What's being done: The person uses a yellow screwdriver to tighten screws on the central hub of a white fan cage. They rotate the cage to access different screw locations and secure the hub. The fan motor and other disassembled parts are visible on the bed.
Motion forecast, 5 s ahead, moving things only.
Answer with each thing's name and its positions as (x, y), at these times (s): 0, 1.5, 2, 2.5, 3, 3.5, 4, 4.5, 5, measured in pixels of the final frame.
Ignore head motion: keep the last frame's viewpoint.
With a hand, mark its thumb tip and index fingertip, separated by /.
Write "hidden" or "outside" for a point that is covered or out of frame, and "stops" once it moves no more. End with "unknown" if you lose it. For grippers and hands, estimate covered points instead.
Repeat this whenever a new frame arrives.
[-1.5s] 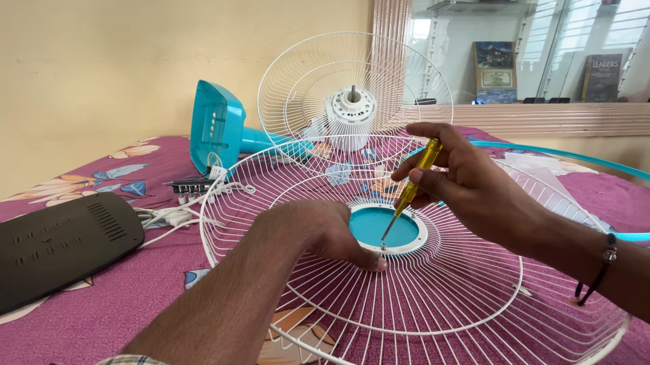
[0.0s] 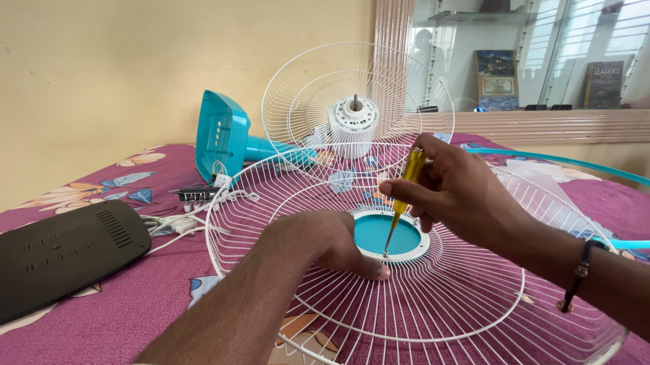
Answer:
yellow screwdriver: (404, 194) (412, 195) (399, 196) (413, 195) (414, 194) (411, 193) (409, 193) (402, 193) (418, 187)
left hand: (389, 278)/(339, 241) (385, 271)/(354, 237) (384, 269)/(356, 238) (386, 270)/(339, 237) (386, 269)/(344, 233) stops
right hand: (394, 188)/(420, 183) (415, 186)/(391, 147) (395, 184)/(372, 154) (399, 178)/(419, 182) (412, 179)/(404, 140) (415, 185)/(398, 144) (414, 186)/(394, 140) (391, 187)/(408, 167) (427, 179)/(415, 137)

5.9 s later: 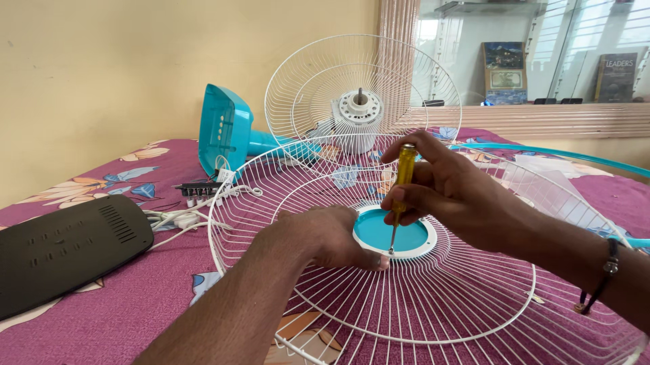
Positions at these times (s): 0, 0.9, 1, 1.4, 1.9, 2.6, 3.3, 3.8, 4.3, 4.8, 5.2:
yellow screwdriver: (401, 193) (424, 184) (421, 186) (418, 190) (415, 190) (396, 192) (422, 190) (420, 192) (412, 193) (389, 192) (393, 191)
left hand: (391, 266)/(347, 236) (389, 264)/(347, 227) (394, 266)/(349, 229) (394, 266)/(346, 229) (392, 265)/(348, 233) (390, 267)/(356, 234) (391, 267)/(348, 233) (389, 267)/(350, 233) (388, 266)/(349, 232) (388, 264)/(349, 236) (389, 267)/(361, 240)
right hand: (397, 187)/(383, 161) (418, 172)/(416, 144) (419, 173)/(416, 133) (415, 182)/(407, 136) (414, 185)/(398, 137) (389, 184)/(376, 152) (411, 182)/(425, 171) (424, 184)/(414, 136) (414, 187)/(393, 142) (375, 187)/(377, 159) (370, 185)/(391, 161)

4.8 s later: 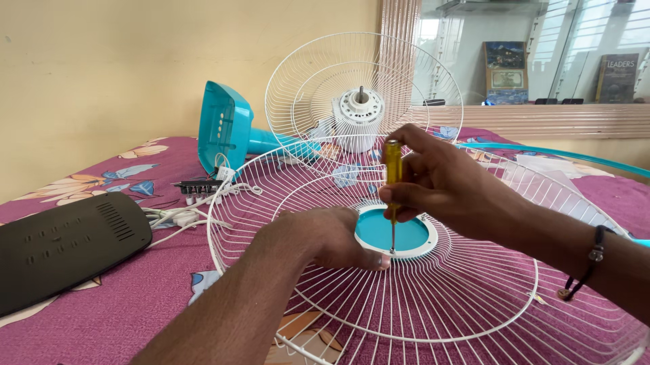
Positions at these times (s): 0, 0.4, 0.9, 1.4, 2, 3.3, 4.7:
yellow screwdriver: (393, 191) (396, 190) (433, 180) (423, 192) (421, 192) (395, 193) (428, 184)
left hand: (391, 263)/(351, 235) (392, 267)/(363, 239) (395, 265)/(351, 230) (393, 265)/(348, 224) (393, 264)/(346, 226) (384, 266)/(349, 207) (385, 247)/(348, 200)
right hand: (379, 185)/(381, 157) (374, 184)/(395, 160) (431, 164)/(435, 164) (427, 186)/(413, 142) (424, 190)/(408, 147) (390, 190)/(376, 167) (427, 175)/(423, 140)

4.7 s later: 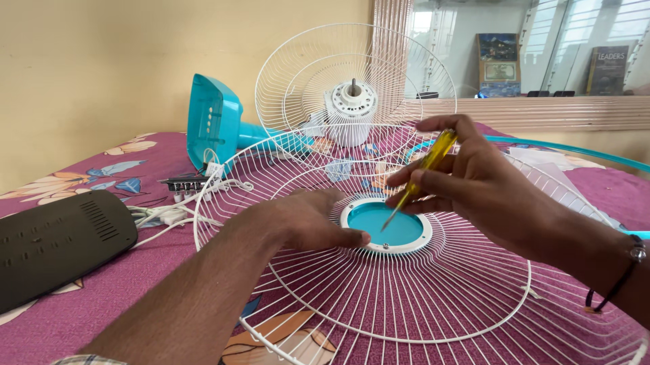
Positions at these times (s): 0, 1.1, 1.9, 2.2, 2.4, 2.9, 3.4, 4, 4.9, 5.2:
yellow screwdriver: (418, 177) (410, 187) (408, 186) (411, 185) (407, 184) (396, 184) (383, 186) (382, 183) (418, 171) (410, 184)
left hand: (375, 242)/(338, 194) (369, 251)/(340, 206) (370, 251)/(343, 211) (370, 250)/(342, 205) (370, 249)/(355, 216) (366, 253)/(340, 216) (365, 248)/(326, 211) (365, 247)/(326, 215) (366, 248)/(337, 221) (365, 249)/(339, 225)
right hand: (417, 168)/(413, 132) (404, 183)/(394, 151) (406, 185)/(396, 150) (407, 179)/(395, 142) (406, 183)/(393, 142) (385, 184)/(375, 146) (371, 183)/(365, 153) (357, 184)/(371, 156) (415, 162)/(419, 131) (403, 178)/(401, 139)

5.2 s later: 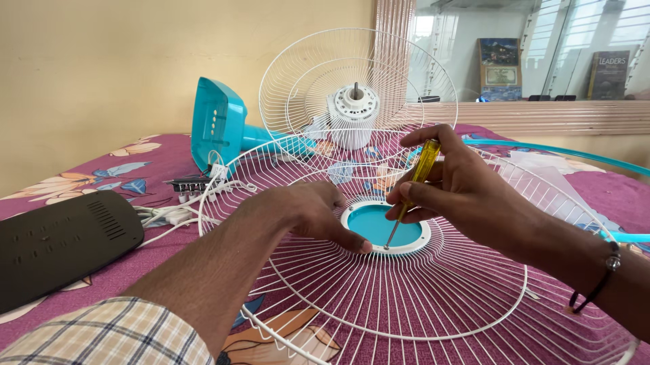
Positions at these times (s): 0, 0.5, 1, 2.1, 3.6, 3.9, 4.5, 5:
yellow screwdriver: (412, 189) (405, 188) (391, 188) (427, 174) (404, 187) (393, 187) (400, 188) (429, 167)
left hand: (368, 252)/(341, 229) (368, 254)/(342, 232) (369, 252)/(337, 220) (372, 251)/(335, 216) (380, 260)/(373, 250) (380, 260)/(361, 255) (378, 258)/(357, 250) (380, 262)/(355, 256)
right hand: (405, 182)/(403, 144) (399, 187)/(392, 162) (375, 192)/(368, 159) (424, 159)/(431, 152) (392, 185)/(394, 148) (379, 190)/(382, 159) (379, 186)/(405, 157) (417, 154)/(438, 139)

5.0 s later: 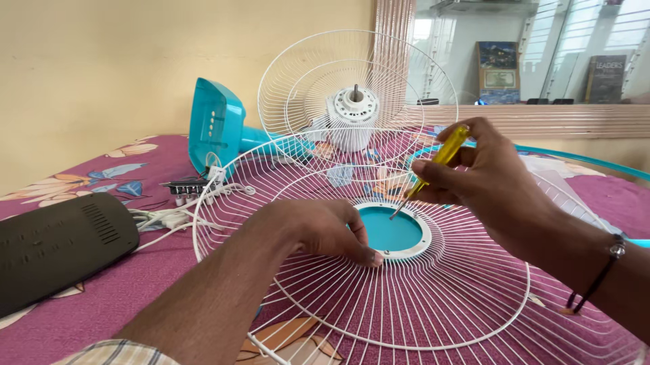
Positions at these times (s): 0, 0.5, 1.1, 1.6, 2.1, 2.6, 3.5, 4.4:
yellow screwdriver: (431, 170) (413, 189) (408, 190) (396, 191) (397, 191) (405, 190) (403, 191) (391, 192)
right hand: (419, 156)/(440, 142) (414, 186)/(403, 137) (404, 189)/(394, 151) (382, 196)/(381, 157) (378, 186)/(393, 159) (393, 195)/(387, 139) (391, 196)/(406, 167) (386, 187)/(368, 160)

